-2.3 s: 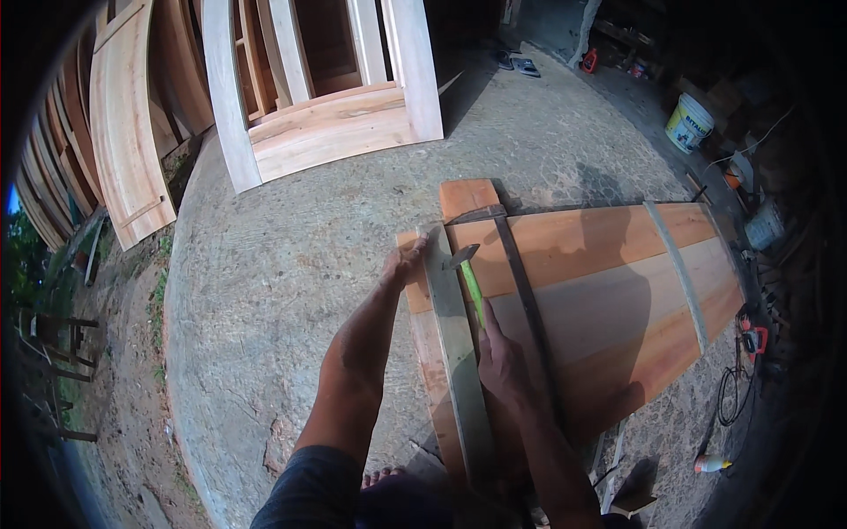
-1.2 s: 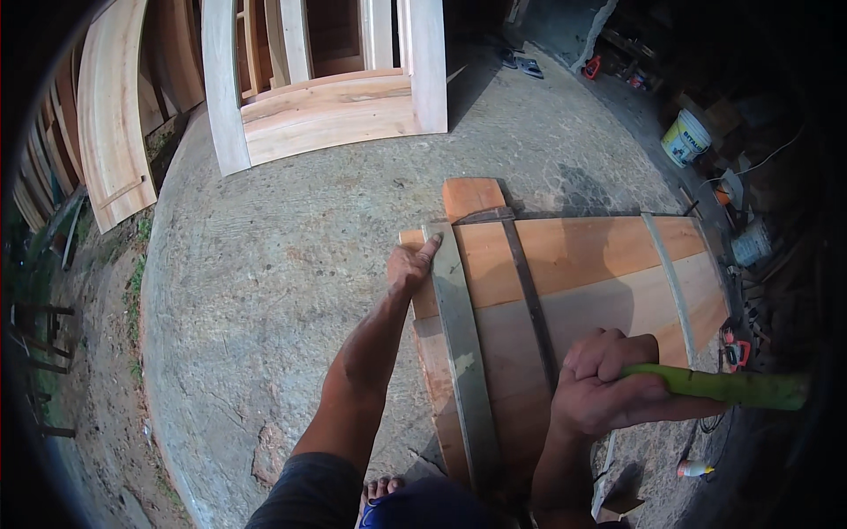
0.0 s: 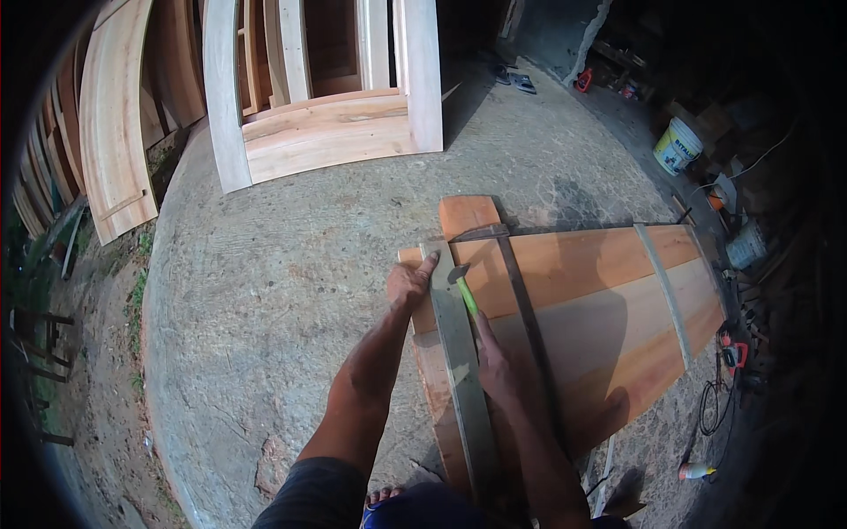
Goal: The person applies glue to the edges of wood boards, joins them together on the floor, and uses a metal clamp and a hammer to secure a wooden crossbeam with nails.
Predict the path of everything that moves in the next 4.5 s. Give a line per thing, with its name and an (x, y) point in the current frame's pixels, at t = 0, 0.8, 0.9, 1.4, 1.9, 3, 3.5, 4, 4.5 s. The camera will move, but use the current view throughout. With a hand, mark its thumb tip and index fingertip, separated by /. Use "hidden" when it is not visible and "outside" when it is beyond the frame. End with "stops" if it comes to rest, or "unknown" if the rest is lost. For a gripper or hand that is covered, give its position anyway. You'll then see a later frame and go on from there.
hammer with green handle: (467, 295) (600, 404) (622, 447) (592, 485) (592, 492) stops
long metal bar clamp: (532, 331) (532, 331) (532, 331) (532, 331) (532, 331) (569, 449) (576, 452) (570, 451) (576, 456)
left hand: (437, 257)/(418, 280) (429, 259)/(392, 253) (433, 266)/(399, 242) (512, 447)/(531, 417) (509, 461)/(532, 438) stops
right hand: (489, 342)/(499, 306) (604, 444)/(607, 425) (614, 480)/(618, 466) (579, 505)/(583, 500) outside/(483, 522) (486, 518)/(486, 502) (490, 519)/(489, 503) (485, 518)/(488, 502) (489, 518)/(498, 503)

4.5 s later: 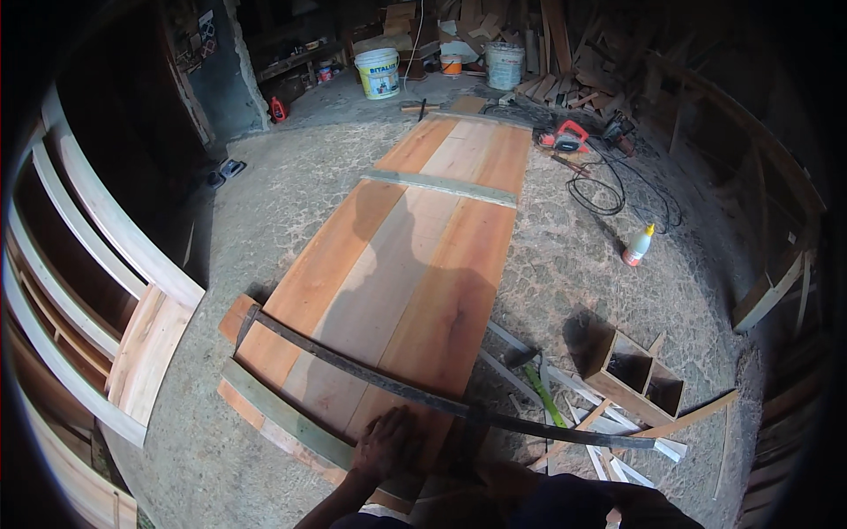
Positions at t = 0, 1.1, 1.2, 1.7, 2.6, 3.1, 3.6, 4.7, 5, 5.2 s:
long metal bar clamp: (434, 402) (432, 394) (435, 394) (405, 380) (413, 383) (419, 387) (404, 387) (588, 321) (583, 322) (592, 331)
left hand: (416, 442)/(411, 417) (418, 441)/(413, 416) (417, 442)/(412, 418) (420, 435)/(415, 415) (420, 437)/(414, 418) (418, 446)/(414, 424) (434, 473)/(434, 448) (255, 438)/(239, 428) (258, 435)/(243, 425) (250, 423)/(248, 424)
right hand: (471, 490)/(474, 470) (482, 488)/(475, 483) (482, 488)/(476, 487) (489, 490)/(482, 475) (481, 482)/(479, 467) (486, 487)/(483, 464) (487, 431)/(490, 413) (588, 451)/(599, 448) (593, 457)/(604, 450) (595, 469)/(607, 467)

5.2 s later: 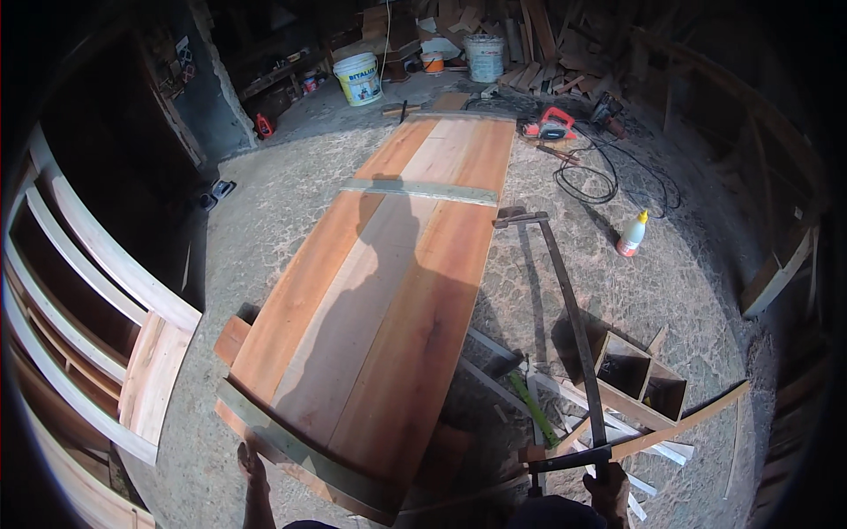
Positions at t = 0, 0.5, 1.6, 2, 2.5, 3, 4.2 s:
long metal bar clamp: (580, 333) (565, 334) (554, 348) stops
wooden board panel with crossbeams: (390, 258) (381, 292) (414, 259) (418, 257) (400, 242) (376, 201) (488, 177)
left hand: (247, 440)/(247, 441) (233, 422)/(229, 428) (227, 390)/(237, 407) (232, 400)/(251, 406) (184, 374)/(201, 385) (99, 343)/(104, 360) (122, 510)/(126, 484)
right hand: (587, 479)/(601, 476) (572, 455)/(583, 446) (370, 477)/(393, 455) (405, 468)/(452, 455) (386, 451)/(423, 445) (353, 428)/(358, 432) (326, 356)/(377, 318)

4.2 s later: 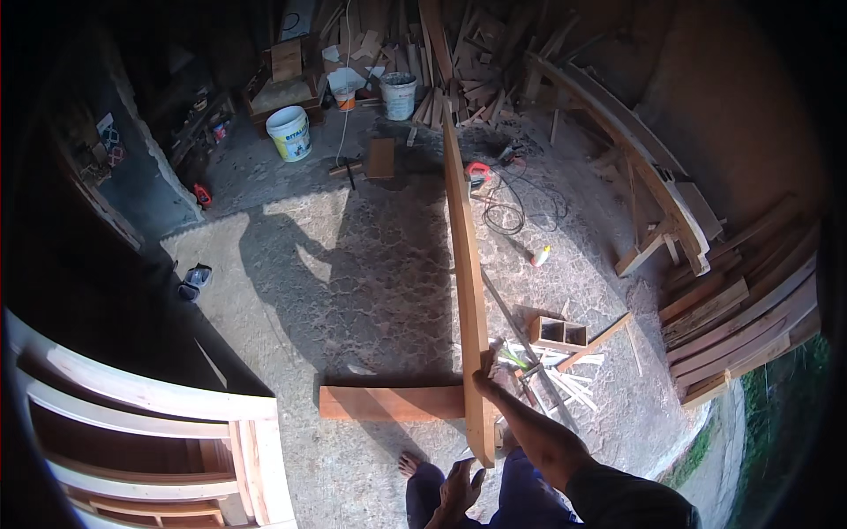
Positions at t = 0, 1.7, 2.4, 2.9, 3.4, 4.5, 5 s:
wooden board panel with crossbeams: (466, 258) (456, 198) (452, 213) (453, 212) (450, 215) (457, 255) (474, 262)
left hand: (476, 471)/(467, 463) (280, 298)/(279, 303) (372, 162)/(369, 170) (451, 157)/(435, 176) (443, 173)/(436, 181) (457, 178)/(452, 186) (470, 171)/(473, 162)
right hand: (477, 373)/(485, 354) (466, 331)/(474, 322) (446, 245)/(453, 245) (440, 242)/(445, 244) (444, 243)/(449, 241) (387, 249)/(390, 263) (360, 220)/(361, 233)

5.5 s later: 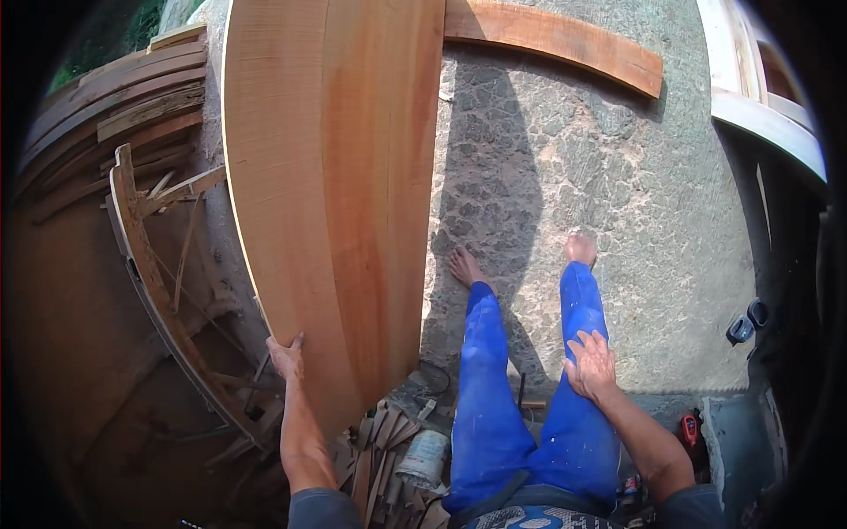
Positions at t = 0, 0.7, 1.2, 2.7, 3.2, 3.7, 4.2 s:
wooden board panel with crossbeams: (341, 185) (319, 191) (326, 197) (378, 295) (399, 263) (376, 274) (197, 296)
left hand: (302, 336)/(278, 338) (284, 328)/(264, 327) (291, 328)/(269, 329) (397, 412)/(377, 403) (400, 421)/(387, 411) (383, 450)/(372, 446) (280, 521)/(267, 516)
right hand: (569, 366)/(573, 345) (561, 372)/(566, 355) (561, 370)/(566, 353) (361, 349)/(390, 345) (398, 380)/(398, 370) (384, 378)/(383, 373) (247, 397)/(250, 393)

